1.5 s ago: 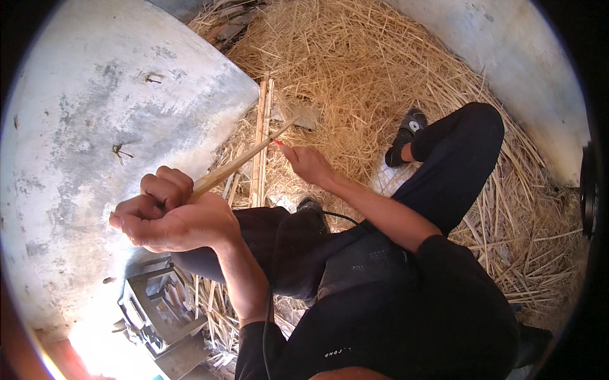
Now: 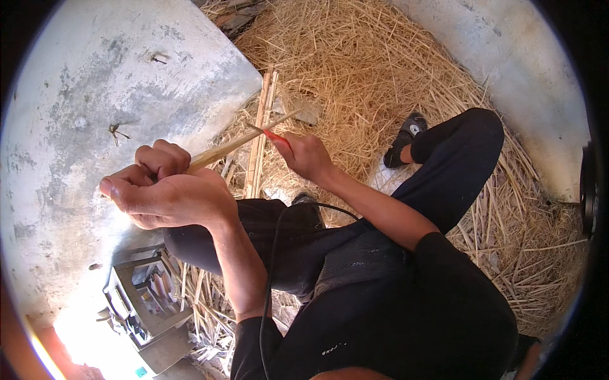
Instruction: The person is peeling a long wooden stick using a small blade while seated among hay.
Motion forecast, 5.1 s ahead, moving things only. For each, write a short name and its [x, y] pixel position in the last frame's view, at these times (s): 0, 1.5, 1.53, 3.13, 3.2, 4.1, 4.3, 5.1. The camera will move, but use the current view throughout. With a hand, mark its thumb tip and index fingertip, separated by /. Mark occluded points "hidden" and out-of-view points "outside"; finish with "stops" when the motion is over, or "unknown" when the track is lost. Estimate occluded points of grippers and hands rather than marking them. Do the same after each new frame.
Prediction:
long wooden stick: [238, 142] [216, 141] [219, 140] [231, 134] [226, 135] [231, 133] [221, 142] [236, 134]
small red-handled knife: [268, 134] [297, 125] [298, 124] [327, 140] [327, 136] [288, 121] [276, 130] [296, 122]
left hand: [106, 173]/[146, 196] [101, 175]/[141, 189] [104, 176]/[144, 189] [99, 177]/[139, 192] [93, 186]/[136, 194] [96, 181]/[134, 184] [98, 192]/[136, 197] [101, 180]/[144, 184]
right hand: [282, 136]/[294, 149] [301, 129]/[307, 136] [300, 127]/[306, 134] [319, 134]/[320, 128] [326, 142]/[330, 138] [291, 124]/[298, 129] [281, 132]/[283, 142] [301, 129]/[306, 137]

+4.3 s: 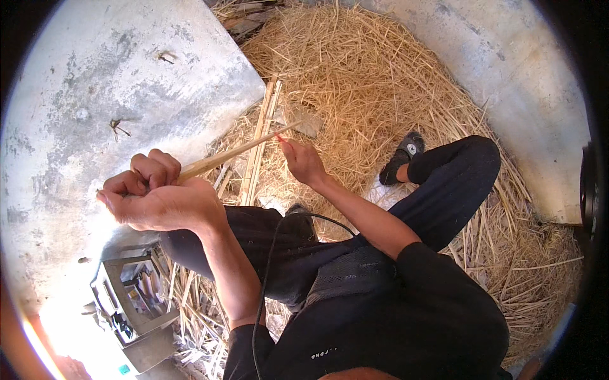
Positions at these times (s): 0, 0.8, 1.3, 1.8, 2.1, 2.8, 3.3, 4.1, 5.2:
long wooden stick: [234, 152] [251, 146] [236, 152] [222, 159] [238, 148] [259, 133] [249, 136] [264, 138] [274, 129]
small red-handled knife: [280, 139] [300, 133] [305, 132] [269, 137] [311, 128] [321, 136] [323, 137] [299, 135] [303, 132]
left hand: [103, 190]/[142, 199] [108, 179]/[153, 186] [100, 194]/[142, 197] [88, 210]/[136, 214] [102, 192]/[153, 201] [102, 169]/[159, 179] [121, 156]/[153, 158] [147, 201]/[180, 197] [121, 184]/[187, 193]
right hand: [285, 142]/[286, 151] [305, 139]/[308, 148] [308, 142]/[312, 159] [277, 145]/[278, 146] [312, 140]/[314, 142] [322, 134]/[325, 132] [322, 143]/[330, 153] [306, 141]/[308, 149] [309, 139]/[309, 147]

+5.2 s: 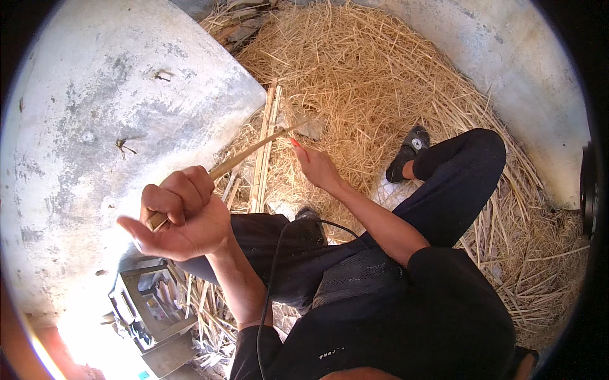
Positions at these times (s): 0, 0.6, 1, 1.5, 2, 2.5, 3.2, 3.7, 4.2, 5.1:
long wooden stick: [244, 155] [242, 158] [233, 159] [231, 162] [230, 169] [222, 174] [223, 170] [219, 180] [219, 181] [216, 190]
small red-handled knife: [294, 142] [274, 144] [274, 142] [289, 142] [277, 148] [279, 147] [325, 149] [259, 157] [284, 155] [264, 164]
left hand: [118, 221]/[174, 222] [155, 224]/[192, 238] [142, 224]/[178, 237] [132, 224]/[169, 240] [124, 232]/[159, 250] [124, 233]/[158, 248] [127, 226]/[160, 242] [120, 243]/[153, 258] [118, 248]/[154, 259] [127, 250]/[160, 262]
right hand: [300, 148]/[302, 155] [282, 151]/[284, 159] [279, 147]/[285, 155] [294, 147]/[301, 157] [284, 155]/[295, 168] [283, 154]/[295, 166] [318, 148]/[330, 156] [270, 165]/[278, 176] [287, 161]/[300, 172] [269, 172]/[283, 186]

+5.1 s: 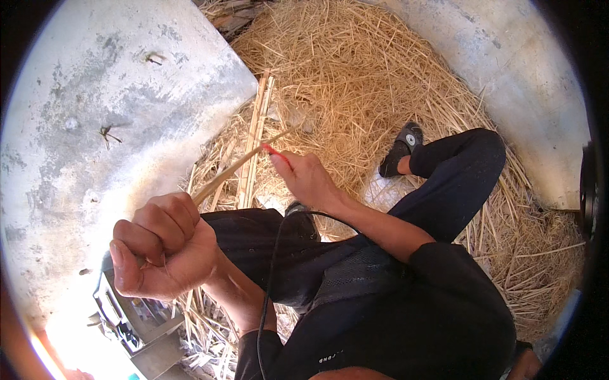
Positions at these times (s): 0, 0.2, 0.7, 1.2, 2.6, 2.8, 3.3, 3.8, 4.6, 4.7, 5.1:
long wooden stick: [230, 170] [232, 170] [230, 170] [231, 174] [230, 165] [228, 164] [224, 149] [231, 137] [230, 127] [228, 129] [226, 125]
small red-handled knife: [269, 149] [295, 148] [289, 141] [281, 142] [328, 75] [277, 123] [302, 128] [321, 131] [309, 129] [302, 126] [316, 133]
left hand: [115, 246]/[156, 260] [107, 243]/[150, 257] [109, 239]/[151, 250] [113, 249]/[157, 256] [100, 238]/[138, 254] [101, 236]/[140, 251] [98, 241]/[142, 255] [104, 228]/[149, 245] [77, 185]/[125, 221] [85, 193]/[134, 224] [80, 180]/[126, 214]
right hand: [276, 158]/[287, 174] [295, 153]/[305, 168] [294, 147]/[305, 161] [285, 149]/[295, 158] [327, 89]/[327, 103] [285, 128]/[295, 138] [305, 131]/[318, 139] [322, 130]/[335, 140] [307, 123]/[319, 132] [306, 132]/[318, 141] [316, 131]/[329, 138]

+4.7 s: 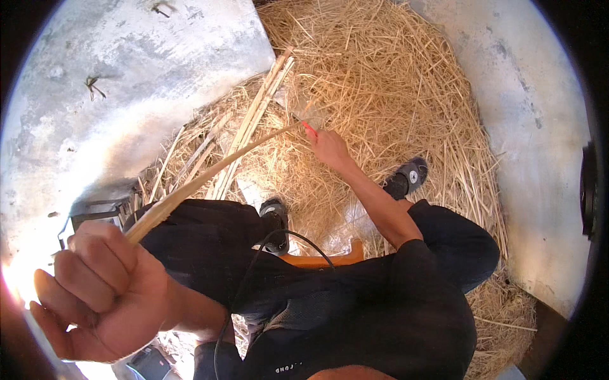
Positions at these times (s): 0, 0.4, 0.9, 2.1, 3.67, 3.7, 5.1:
long wooden stick: [198, 182] [195, 176] [191, 147] [215, 183] [203, 234] [203, 234] [215, 281]
small red-handled knife: [307, 127] [320, 136] [296, 113] [287, 142] [284, 162] [299, 160] [285, 173]
left hand: [39, 307]/[90, 321] [29, 294]/[80, 312] [13, 235]/[36, 161] [31, 257]/[84, 275] [74, 323]/[125, 328] [73, 321]/[124, 328] [105, 372]/[159, 359]
right hand: [309, 137]/[319, 148] [321, 135]/[331, 145] [305, 118]/[312, 126] [300, 154]/[299, 160] [287, 178]/[294, 186] [293, 173]/[301, 182] [292, 187]/[293, 182]

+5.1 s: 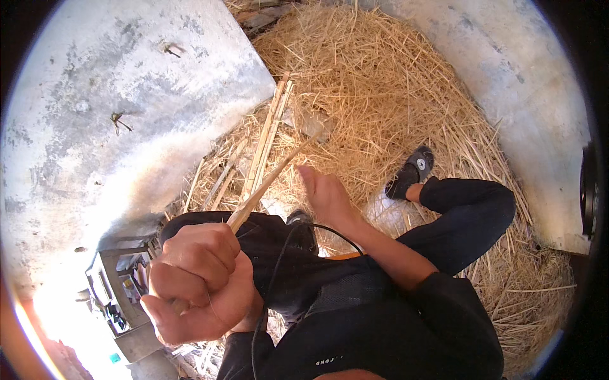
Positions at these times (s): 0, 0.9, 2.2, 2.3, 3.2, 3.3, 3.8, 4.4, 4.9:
long wooden stick: [259, 193] [266, 191] [276, 198] [282, 200] [254, 201] [252, 199] [267, 200] [284, 199] [265, 194]
small red-handled knife: [300, 167] [288, 162] [288, 175] [295, 172] [314, 159] [301, 150] [303, 155] [326, 147] [309, 139]
left hand: [144, 294]/[203, 296] [166, 311]/[196, 305] [188, 306]/[218, 301] [190, 309]/[220, 300] [134, 299]/[186, 299] [134, 295]/[186, 297] [147, 305]/[202, 301] [175, 309]/[219, 307] [153, 299]/[198, 305]
right hand: [307, 177]/[307, 176] [300, 167]/[298, 174] [302, 186]/[305, 183] [304, 176]/[310, 184] [319, 162]/[319, 166] [314, 154]/[305, 158] [306, 161]/[308, 165] [331, 152]/[332, 161] [312, 146]/[315, 156]

